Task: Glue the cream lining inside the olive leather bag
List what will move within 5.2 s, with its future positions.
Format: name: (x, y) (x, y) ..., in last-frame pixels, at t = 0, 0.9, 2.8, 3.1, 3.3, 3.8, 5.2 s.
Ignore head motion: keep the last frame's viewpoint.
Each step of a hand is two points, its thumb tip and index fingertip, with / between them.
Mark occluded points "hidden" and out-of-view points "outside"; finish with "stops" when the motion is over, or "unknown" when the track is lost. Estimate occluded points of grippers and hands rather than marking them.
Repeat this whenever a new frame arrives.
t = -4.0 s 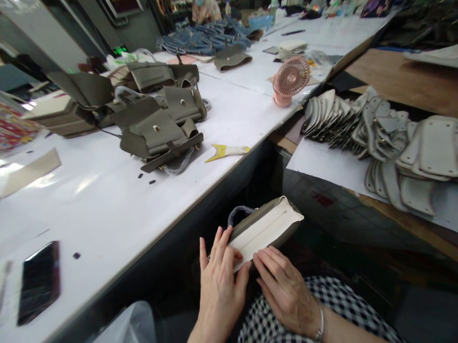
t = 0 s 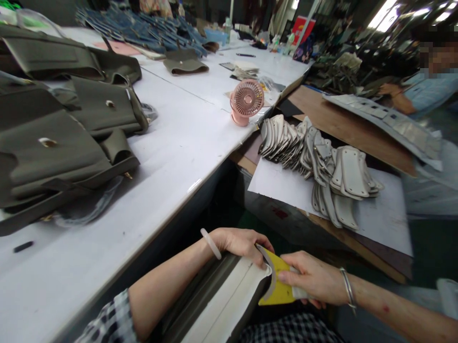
olive leather bag with cream lining: (223, 300) (223, 299) (247, 301) (241, 308) (239, 307) (242, 295) (231, 308)
yellow notched scraper tool: (285, 283) (268, 289) hidden (250, 230) (279, 230) (262, 228) (276, 242)
left hand: (266, 275)/(274, 257) (259, 267)/(276, 240) (246, 253)/(249, 264) (246, 251)/(247, 267) (246, 250)/(247, 265) (241, 252)/(236, 226) (245, 248)/(248, 249)
right hand: (278, 276)/(282, 282) (258, 275)/(262, 287) unknown

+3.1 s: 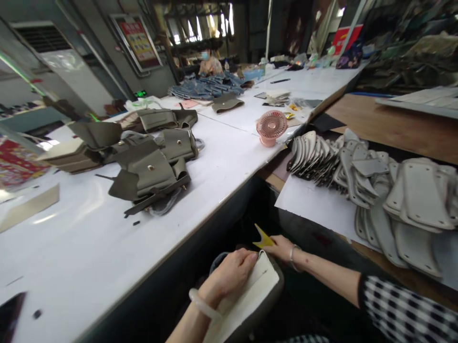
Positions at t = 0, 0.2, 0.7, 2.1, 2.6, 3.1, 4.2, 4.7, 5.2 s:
olive leather bag with cream lining: (247, 297) (246, 297) (250, 289) (240, 297) (237, 300) (234, 299) hidden (236, 290) (210, 319)
yellow notched scraper tool: (269, 242) (295, 245) (277, 239) (290, 255) (264, 243) (247, 267) (164, 313) (166, 317) (169, 317)
left hand: (257, 253)/(259, 270) (257, 253)/(259, 269) (253, 254)/(253, 233) (255, 250)/(262, 255) (253, 255)/(258, 262) (178, 315)/(203, 309) unknown
right hand: (262, 242)/(271, 247) (279, 245)/(287, 256) (254, 236)/(269, 236) (278, 237)/(283, 266) (252, 250)/(255, 252) (231, 261)/(248, 258) outside/(165, 319) outside/(168, 326) outside/(169, 327)

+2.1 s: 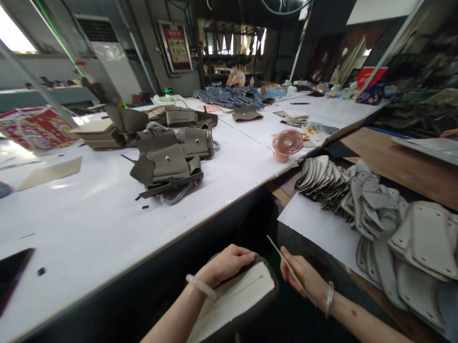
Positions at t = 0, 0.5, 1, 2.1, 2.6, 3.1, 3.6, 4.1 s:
olive leather bag with cream lining: (236, 298) (233, 300) (228, 299) hidden (229, 293) (206, 310) (213, 307) (217, 310)
yellow notched scraper tool: (290, 268) (266, 251) (247, 270) (162, 296) (162, 300) (165, 301) (181, 292) (203, 275)
left hand: (258, 256)/(262, 263) (255, 260)/(258, 268) (171, 304)/(194, 304) unknown
right hand: (281, 248)/(281, 278) (255, 255)/(255, 258) (233, 261)/(248, 262) (135, 340)/(161, 303) outside/(162, 310) (141, 342)/(163, 311) (158, 330)/(176, 308) (178, 282)/(202, 276)

